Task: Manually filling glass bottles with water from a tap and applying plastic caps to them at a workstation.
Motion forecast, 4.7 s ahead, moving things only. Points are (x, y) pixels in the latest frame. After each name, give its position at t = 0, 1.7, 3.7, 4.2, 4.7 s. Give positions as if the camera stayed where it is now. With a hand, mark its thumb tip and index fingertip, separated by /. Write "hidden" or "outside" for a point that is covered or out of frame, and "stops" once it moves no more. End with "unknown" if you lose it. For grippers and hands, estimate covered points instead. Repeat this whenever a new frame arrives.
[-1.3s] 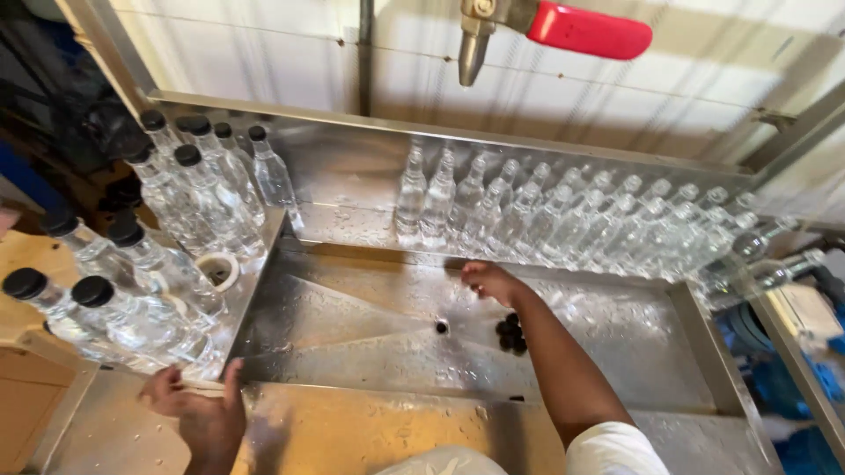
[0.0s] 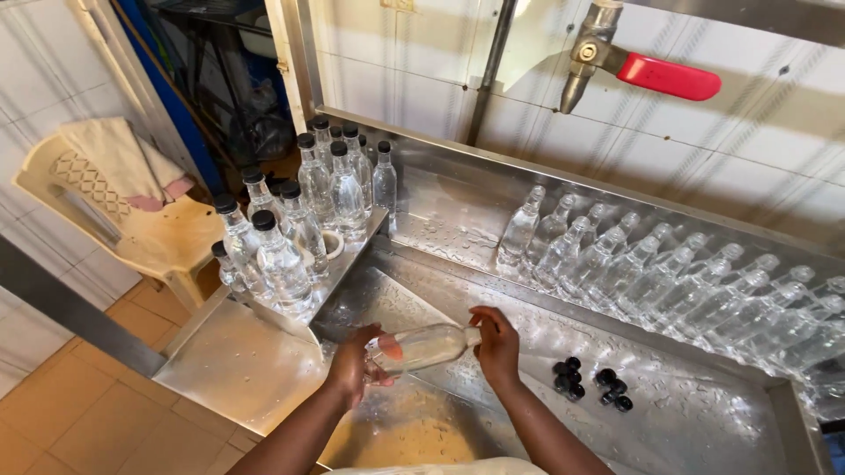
clear glass bottle: (422, 348) (397, 349) (203, 288) stops
black plastic cap: (481, 334) (473, 333) hidden (169, 247) (169, 247)
left hand: (377, 326)/(381, 324) (350, 335)/(354, 349) (242, 335)/(191, 338) (314, 344)/(284, 330) (334, 355)/(317, 347)
right hand: (484, 315)/(468, 312) (480, 325)/(473, 323) (568, 396)/(581, 379) (558, 220)/(566, 215) (551, 235)/(545, 228)

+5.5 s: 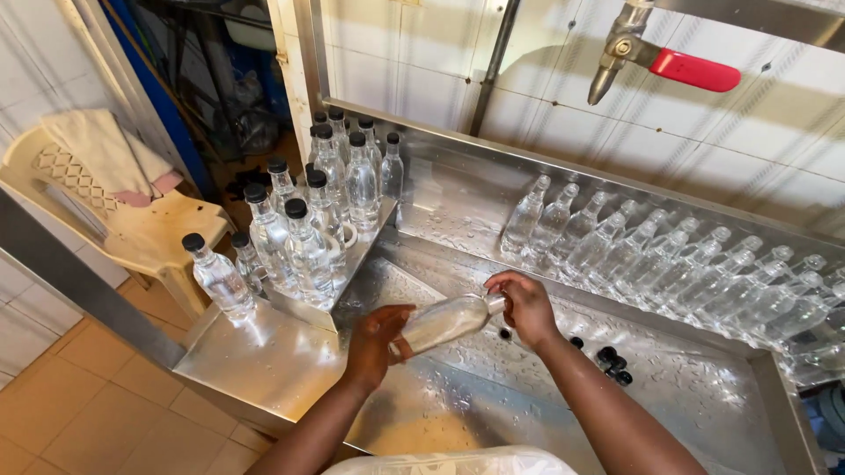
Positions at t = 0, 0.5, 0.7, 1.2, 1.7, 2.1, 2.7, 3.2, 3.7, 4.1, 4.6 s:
clear glass bottle: (442, 325) (409, 328) (375, 338) (354, 339) (247, 336) (201, 321) (202, 311) stops
clear glass bottle: (551, 224) (551, 224) (551, 224) (551, 224) (551, 224) (551, 224) (551, 224) (551, 224) (533, 230) (446, 323) (401, 319)
black plastic cap: (503, 302) (475, 315) (453, 316) (410, 324) (237, 312) (165, 291) (166, 282) (166, 272) stops
black plastic cap: hidden hidden hidden hidden hidden hidden (560, 352) (547, 335) (529, 310) (508, 283) (469, 292)
left hand: (408, 313)/(416, 308) (378, 309)/(380, 309) (340, 322)/(359, 330) (333, 381)/(331, 349) (272, 335)/(249, 329) (247, 332)/(188, 342) (291, 321)/(248, 338) (354, 346)/(340, 342) (352, 358)/(347, 357) (376, 313)/(405, 325) (352, 305)/(352, 324)
right hand: (503, 280)/(487, 287) (480, 288)/(472, 310) (463, 327)/(462, 315) (425, 319)/(432, 331) (295, 317)/(313, 332) (501, 336)/(503, 344) (553, 362)/(580, 362) (541, 189)/(546, 186) (515, 195)/(517, 189) (487, 272)/(478, 274) (471, 291)/(464, 283)

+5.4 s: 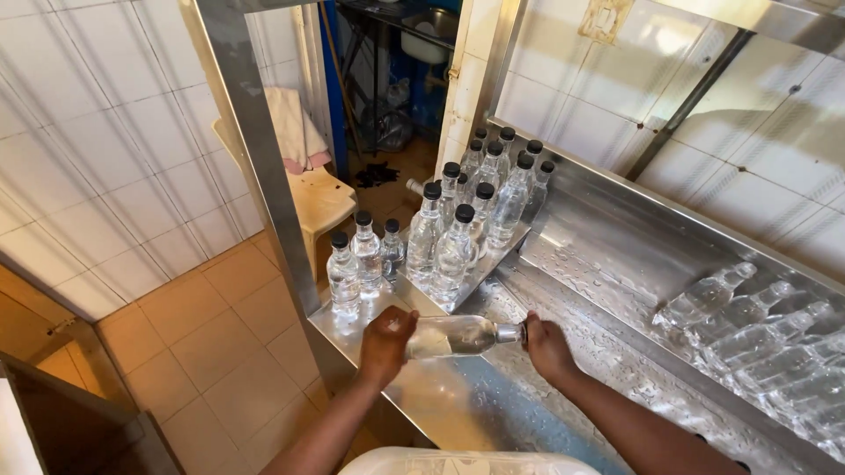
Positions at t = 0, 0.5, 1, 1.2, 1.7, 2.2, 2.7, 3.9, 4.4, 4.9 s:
clear glass bottle: (456, 335) (418, 365) (384, 286) (387, 273) stops
clear glass bottle: (734, 317) (734, 317) (734, 317) (734, 317) (734, 317) (734, 317) (733, 321) (545, 365) (503, 353) (448, 335)
black plastic cap: (524, 332) (478, 358) (385, 252) (387, 236) stops
black plastic cap: hidden hidden hidden hidden (687, 436) (767, 411) hidden (643, 365) (580, 351) (521, 321)
left hand: (414, 313)/(413, 324) (395, 412)/(395, 388) (392, 327)/(375, 296) (393, 325)/(369, 295) (395, 350)/(389, 325) (501, 365)/(497, 341) (494, 366)/(489, 345) (487, 345)/(493, 344) (454, 323)/(448, 348) (404, 311)/(407, 335)
right hand: (530, 314)/(523, 349) (480, 352)/(488, 374) (378, 269)/(396, 257) (408, 310)/(416, 285) (684, 467)/(682, 456) (705, 385)/(700, 383) (738, 299)/(741, 305) (627, 343)/(609, 331) (574, 324)/(561, 339) (530, 306)/(532, 340)

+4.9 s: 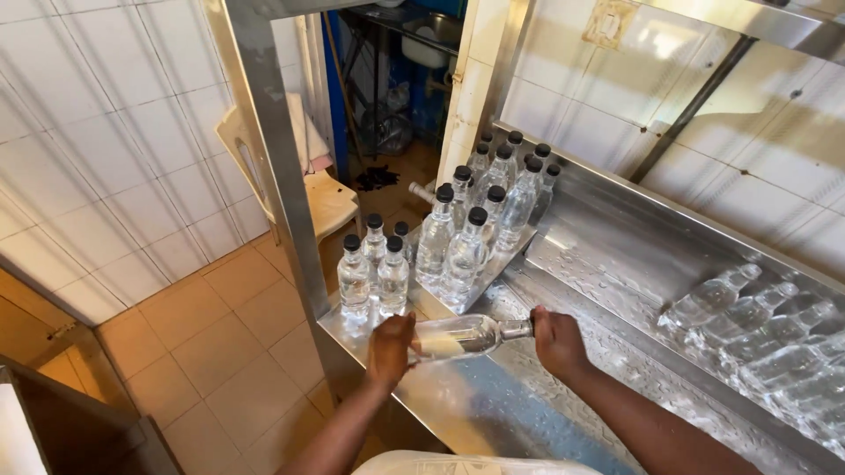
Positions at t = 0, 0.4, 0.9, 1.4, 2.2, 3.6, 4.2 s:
clear glass bottle: (458, 338) (401, 320) (368, 308) (381, 293) stops
clear glass bottle: (743, 317) (743, 317) (743, 317) (743, 317) (756, 308) (559, 346) (508, 325)
black plastic cap: (533, 323) (446, 296) (369, 273) (372, 265) (380, 250) stops
black plastic cap: hidden hidden hidden (724, 468) hidden (605, 330) (569, 320)
left hand: (410, 313)/(414, 337) (400, 351)/(376, 316) (387, 334)/(347, 313) (391, 329)/(355, 332) (496, 354)/(480, 337) (487, 314)/(489, 323) (469, 354)/(467, 314)
right hand: (537, 306)/(540, 340) (440, 283)/(463, 315) (498, 344)/(506, 356) outside/(707, 461) (704, 288)/(710, 285) (605, 319)/(583, 313) (571, 308)/(557, 314)

